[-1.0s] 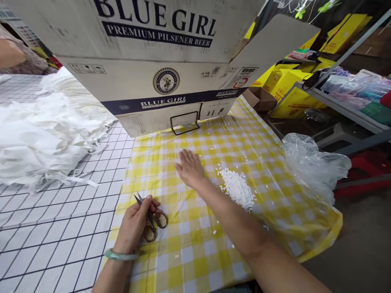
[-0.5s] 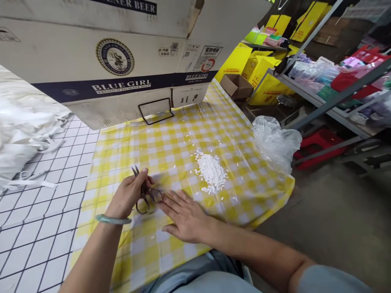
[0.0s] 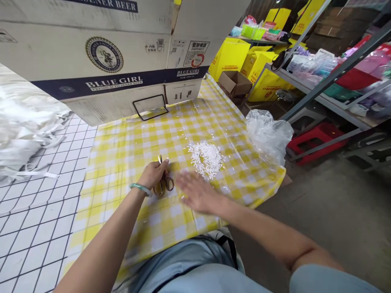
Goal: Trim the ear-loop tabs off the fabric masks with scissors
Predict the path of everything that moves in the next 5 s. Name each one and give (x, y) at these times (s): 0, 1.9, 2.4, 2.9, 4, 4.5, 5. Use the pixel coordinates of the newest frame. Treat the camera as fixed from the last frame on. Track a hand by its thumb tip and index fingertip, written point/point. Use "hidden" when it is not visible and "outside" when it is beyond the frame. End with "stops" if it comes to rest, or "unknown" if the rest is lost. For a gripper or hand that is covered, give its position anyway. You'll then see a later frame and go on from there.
metal scissors: (162, 180) hidden (175, 168) stops

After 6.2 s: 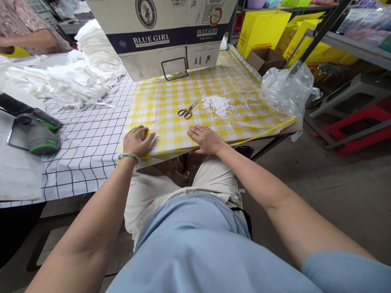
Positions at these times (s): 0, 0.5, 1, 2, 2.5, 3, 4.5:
left hand: (154, 133)/(149, 130) (154, 133)/(149, 129) (154, 133)/(149, 129) (154, 134)/(149, 129) (155, 134)/(150, 129) (161, 135)/(154, 126) (242, 139)/(242, 125)

